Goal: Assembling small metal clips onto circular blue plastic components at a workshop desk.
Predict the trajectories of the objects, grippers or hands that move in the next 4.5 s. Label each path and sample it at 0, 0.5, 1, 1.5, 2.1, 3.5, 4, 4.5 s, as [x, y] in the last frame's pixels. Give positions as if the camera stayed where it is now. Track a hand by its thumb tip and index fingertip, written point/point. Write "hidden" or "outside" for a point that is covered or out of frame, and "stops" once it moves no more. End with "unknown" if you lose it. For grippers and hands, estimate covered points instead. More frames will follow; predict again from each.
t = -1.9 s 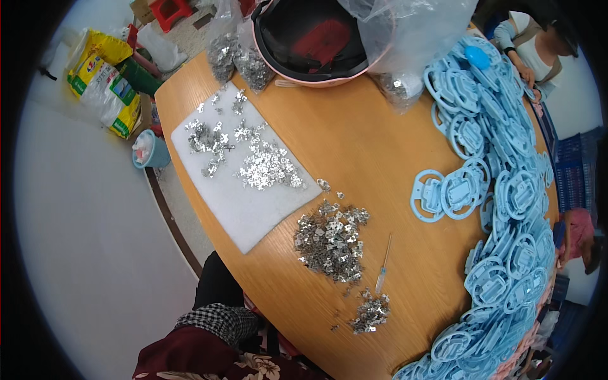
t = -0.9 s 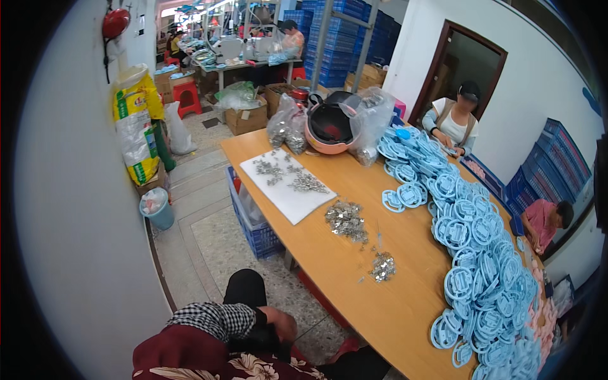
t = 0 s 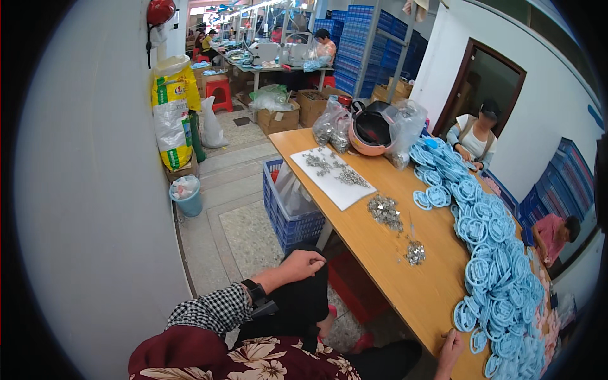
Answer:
left hand: [323, 265]/[324, 263] [355, 306]/[361, 301] [417, 282]/[421, 289] [485, 260]/[481, 274] [474, 257]/[476, 262] [393, 224]/[407, 214] [395, 263]/[397, 258] [397, 276]/[398, 270]
right hand: [454, 331]/[445, 340] [447, 334]/[441, 344] [469, 331]/[457, 340] unknown

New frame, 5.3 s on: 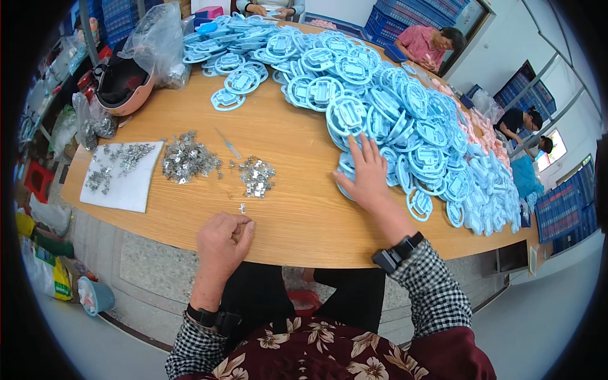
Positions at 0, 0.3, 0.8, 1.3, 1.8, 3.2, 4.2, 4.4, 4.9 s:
pile of blue plastic wheels: [385, 114] [367, 105] [368, 105] [364, 110] [356, 107] [381, 125] [350, 108] stops
left hand: [250, 224]/[244, 223] [248, 221]/[244, 222] [282, 211]/[276, 199] [330, 158]/[330, 122] [270, 121]/[271, 97] [346, 170]/[359, 157] [333, 244]/[339, 228] [310, 257]/[311, 248] [311, 250]/[301, 250]
right hand: [336, 173]/[352, 137] [293, 140]/[305, 110] [303, 124]/[315, 103] [361, 160]/[366, 127] [346, 138]/[343, 112] [450, 226]/[453, 219] [388, 186]/[384, 184] [353, 217]/[353, 216] [279, 168]/[283, 157]

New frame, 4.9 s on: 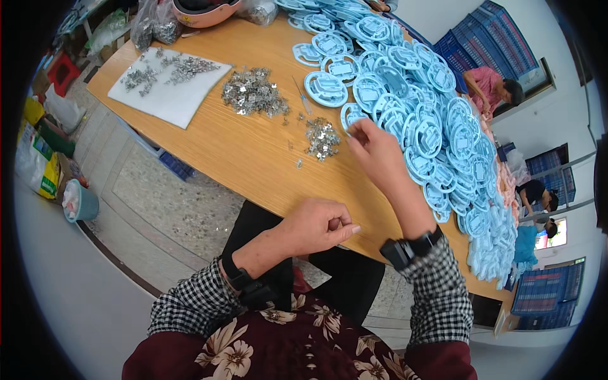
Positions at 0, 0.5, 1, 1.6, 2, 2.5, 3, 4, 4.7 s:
small screwdriver: [303, 98] [304, 91] [409, 174] [411, 231] [422, 230] [418, 234] [424, 223] [431, 243] [427, 220]
blue plastic wheel: [339, 68] [339, 68] [339, 68] [339, 62] [391, 193] [394, 217] [396, 214] [421, 258] [410, 219]
left hand: [353, 230]/[341, 226] [357, 230]/[348, 226] [353, 197]/[350, 190] [338, 67]/[329, 42] [387, 200]/[392, 144] [233, 229]/[233, 224] [215, 302]/[220, 290] [211, 281]/[212, 283] [204, 209]/[200, 178]
right hand: [349, 140]/[355, 132] [318, 99]/[320, 95] [399, 185]/[390, 181] [401, 230]/[394, 225] [410, 229]/[395, 222] [408, 222]/[398, 219] [415, 219]/[405, 207] [425, 260]/[417, 253] [425, 219]/[416, 211]

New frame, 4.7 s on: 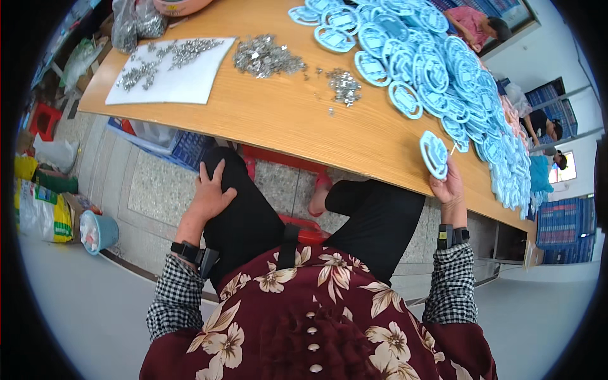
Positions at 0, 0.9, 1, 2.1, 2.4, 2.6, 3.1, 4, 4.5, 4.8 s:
small screwdriver: [451, 152] [340, 111] [337, 113] [370, 107] [366, 111] [369, 113] [380, 110] [349, 121] [341, 150] [353, 142]
blue plastic wheel: [434, 155] [305, 143] [306, 142] [335, 127] [335, 126] [337, 130] [339, 105] [327, 136] [328, 132] [331, 132]
small metal clip: [331, 111] [335, 113] [333, 114] [341, 112] [342, 116] [344, 119] [358, 119] [336, 121] hidden hidden
left hand: [232, 190]/[219, 161] [274, 129]/[281, 121] [276, 128]/[282, 121] [332, 113]/[327, 123] [335, 119]/[328, 124] [333, 118]/[329, 125] [304, 92]/[318, 96] [313, 114]/[317, 118] [326, 120]/[319, 118] [329, 118]/[321, 118]
right hand: [448, 153]/[438, 147] [344, 118]/[345, 114] [339, 117]/[342, 114] [353, 115]/[354, 113] [351, 121]/[350, 124] [351, 122]/[351, 126] [361, 121]/[351, 126] [340, 130]/[341, 126] [347, 148]/[341, 128] [351, 144]/[347, 128]

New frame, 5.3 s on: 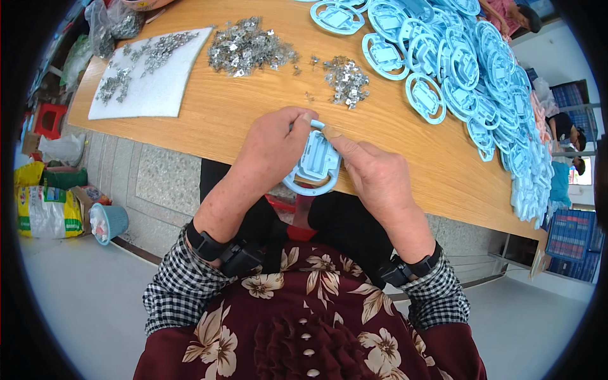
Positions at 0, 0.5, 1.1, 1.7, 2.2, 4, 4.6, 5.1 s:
small screwdriver: [342, 154] [337, 150] [361, 125] [318, 138] hidden [368, 112] [319, 69] [298, 59]
blue plastic wheel: [313, 159] [311, 159] [325, 166] [288, 149] [299, 138] [286, 146] [280, 164] [281, 162]
left hand: [308, 114]/[307, 117] [308, 116]/[311, 121] [318, 138]/[326, 125] [302, 135]/[319, 107] [303, 121]/[329, 112] [259, 107]/[275, 106] [272, 125]/[284, 127] [271, 117]/[283, 119]
right hand: [347, 159]/[333, 134] [346, 157]/[333, 135] [361, 139]/[353, 160] [331, 157]/[322, 138] [310, 188]/[317, 151] [342, 122]/[344, 124] [313, 74]/[317, 64] [289, 74]/[301, 78]

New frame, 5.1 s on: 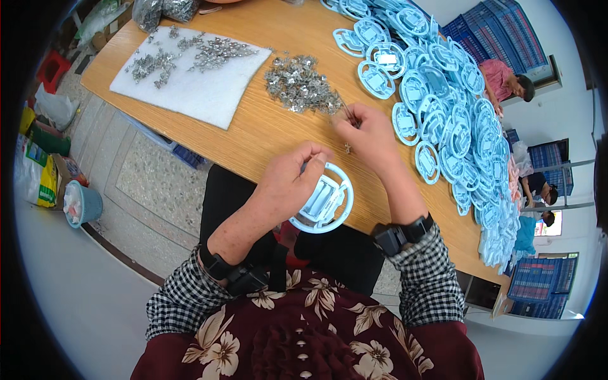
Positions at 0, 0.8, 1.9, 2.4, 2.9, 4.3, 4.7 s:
small screwdriver: [347, 111] [356, 143] [351, 177] [336, 199] [374, 181] [320, 110] [262, 63]
blue plastic wheel: [320, 198] [321, 194] [319, 190] [319, 190] [330, 205] [297, 214] [266, 183]
small metal clip: [331, 118] [328, 149] [336, 173] hidden hidden hidden hidden
left hand: [322, 158]/[327, 161] [327, 155]/[327, 158] [314, 153]/[321, 155] [315, 152]/[317, 152] [325, 180]/[332, 163] [284, 195]/[296, 173] [246, 156]/[262, 138]
right hand: [337, 123]/[342, 128] [342, 156]/[339, 155] [342, 180]/[344, 175] [348, 205]/[344, 183] [358, 187]/[344, 191] [314, 117]/[315, 111] [263, 74]/[263, 67]

